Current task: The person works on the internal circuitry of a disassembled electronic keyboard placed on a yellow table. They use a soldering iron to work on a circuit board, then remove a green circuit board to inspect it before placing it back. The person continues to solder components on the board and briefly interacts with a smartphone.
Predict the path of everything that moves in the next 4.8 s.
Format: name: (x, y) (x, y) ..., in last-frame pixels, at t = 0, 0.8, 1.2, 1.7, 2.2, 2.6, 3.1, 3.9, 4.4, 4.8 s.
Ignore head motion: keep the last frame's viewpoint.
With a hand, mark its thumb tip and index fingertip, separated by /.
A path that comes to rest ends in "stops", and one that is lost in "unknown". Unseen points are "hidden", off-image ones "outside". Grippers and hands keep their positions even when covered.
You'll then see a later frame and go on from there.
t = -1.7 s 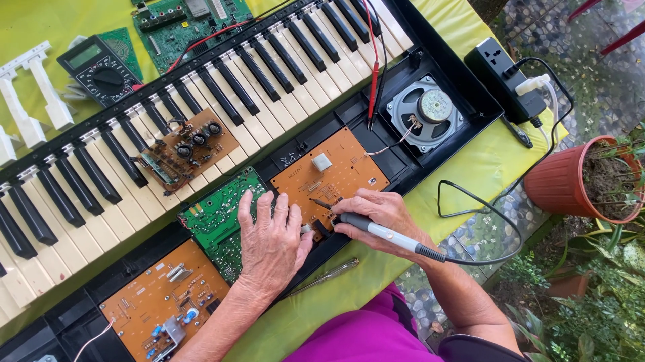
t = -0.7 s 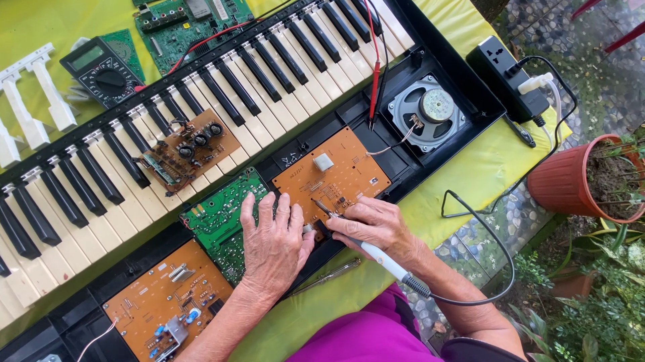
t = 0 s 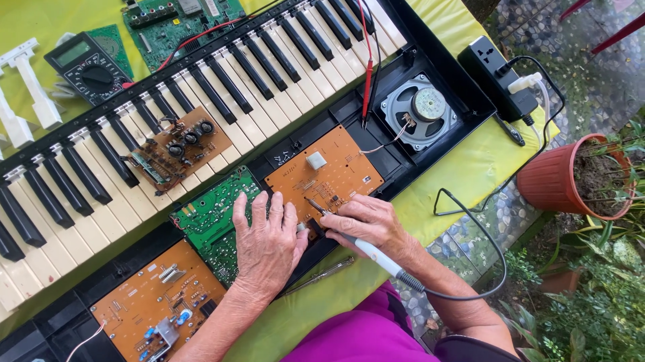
grey and white soldering iron: (369, 249) (454, 191) (436, 194) (429, 198) (433, 212) (430, 234) (429, 238) (414, 178) (411, 175) (419, 173)
right hand: (324, 230)/(318, 222) (406, 177)/(411, 186) (386, 186)/(391, 194) (382, 191)/(386, 197) (388, 197)/(387, 202) (385, 212)/(383, 211) (385, 214)/(382, 214) (371, 163)/(373, 168) (372, 161)/(374, 166) (377, 159)/(377, 162)

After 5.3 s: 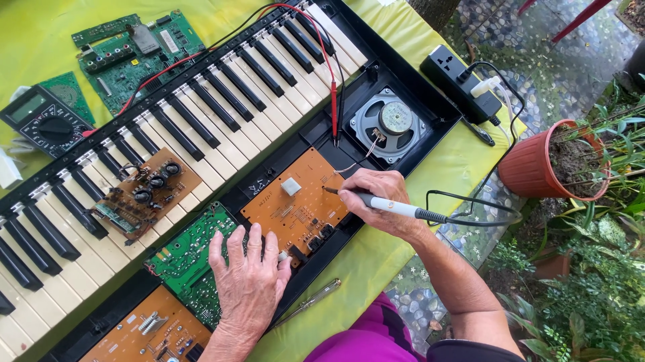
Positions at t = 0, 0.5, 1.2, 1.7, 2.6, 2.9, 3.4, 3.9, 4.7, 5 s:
grey and white soldering iron: (385, 204) (383, 211) (404, 183) (404, 181) (372, 196) (364, 203) (354, 213) (343, 217) (372, 188) (367, 198)
right hand: (343, 190)/(347, 194) (339, 195)/(343, 201) (363, 169)/(366, 176) (365, 167)/(366, 176) (344, 176)/(347, 181) (341, 179)/(345, 183) (337, 182)/(342, 188) (328, 189)/(337, 190) (345, 173)/(354, 177) (344, 179)/(349, 182)

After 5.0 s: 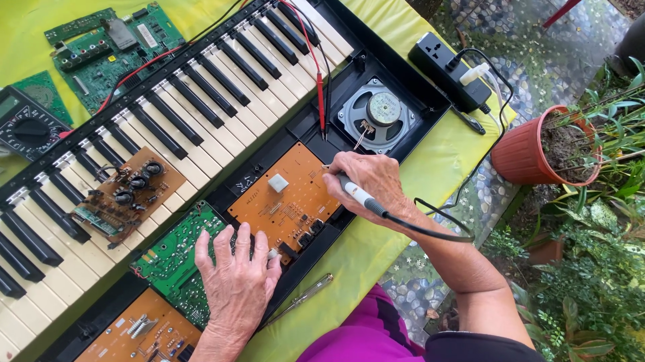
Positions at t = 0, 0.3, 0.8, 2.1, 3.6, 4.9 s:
grey and white soldering iron: (355, 191) (351, 197) (347, 199) (342, 222) (251, 177) (244, 179)
right hand: (331, 172)/(336, 176) (328, 174)/(333, 176) (324, 177)/(332, 177) (296, 222)/(298, 222) (225, 186)/(243, 185) (224, 191)/(238, 188)

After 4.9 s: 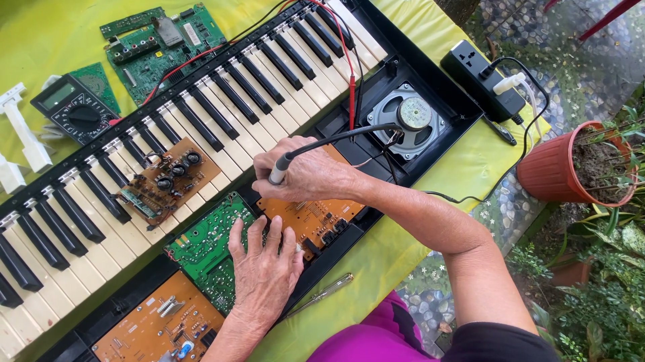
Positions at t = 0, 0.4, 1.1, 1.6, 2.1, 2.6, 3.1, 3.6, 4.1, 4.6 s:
grey and white soldering iron: (277, 174) (281, 185) (288, 198) (288, 201) (288, 191) (381, 214) (423, 211) (432, 216) (411, 214) (403, 198)
right hand: (258, 184)/(271, 183) (264, 189)/(275, 189) (266, 197)/(277, 195) (274, 199)/(280, 194) (268, 193)/(276, 194) (334, 207)/(339, 208) (374, 198)/(377, 201) (384, 206)/(386, 209) (374, 205)/(380, 210) (368, 195)/(381, 202)

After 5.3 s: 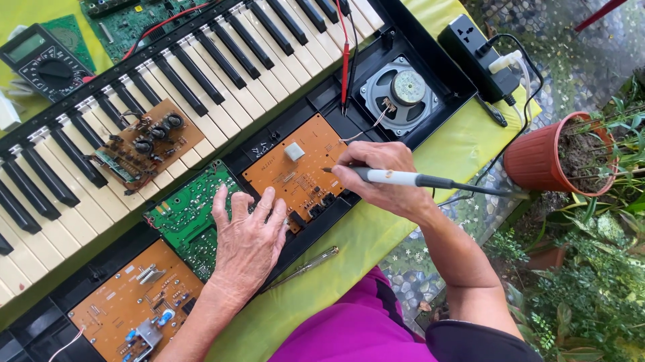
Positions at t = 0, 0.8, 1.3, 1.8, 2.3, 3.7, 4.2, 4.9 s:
grey and white soldering iron: (383, 176) (350, 164) (343, 158) (343, 155) (341, 156) (429, 183) (441, 187) (316, 231)
left hand: (282, 225)/(279, 204) (282, 225)/(279, 203) (281, 230)/(276, 203) (269, 226)/(269, 201) (269, 224)/(271, 201) (280, 220)/(267, 210) (276, 221)/(265, 209) (175, 316)/(155, 296)
right hand: (336, 165)/(341, 174) (315, 157)/(325, 163) (307, 155)/(321, 159) (309, 151)/(322, 158) (309, 151)/(323, 158) (356, 172)/(358, 163) (370, 190)/(379, 150) (260, 219)/(267, 200)

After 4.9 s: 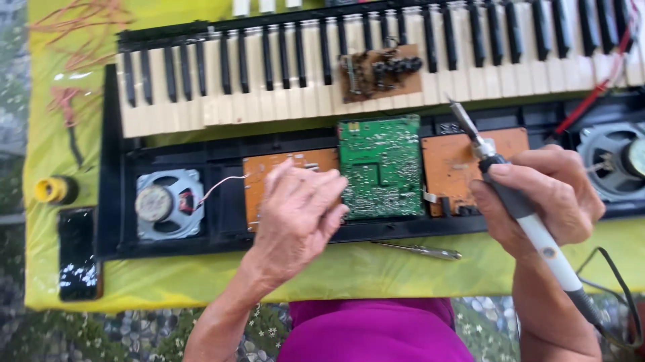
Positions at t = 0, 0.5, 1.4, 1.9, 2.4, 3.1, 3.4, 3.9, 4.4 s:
grey and white soldering iron: (528, 221) (484, 185) (498, 162) (495, 165) (487, 160) (491, 148) (491, 146) (487, 145) (494, 145)
left hand: (347, 205)/(345, 181) (16, 230)/(10, 213) (44, 186)/(13, 180) (57, 170)/(49, 165) (61, 186)/(37, 174) (64, 207)/(24, 202) (54, 193)/(14, 184) (85, 224)/(38, 207) (93, 233)/(48, 218)
right hand: (475, 180)/(498, 169) (437, 155)/(462, 136) (452, 135)/(483, 104) (441, 137)/(463, 112) (439, 139)/(459, 115) (443, 127)/(465, 99) (443, 124)/(464, 97) (445, 126)/(461, 102) (451, 125)/(469, 101)

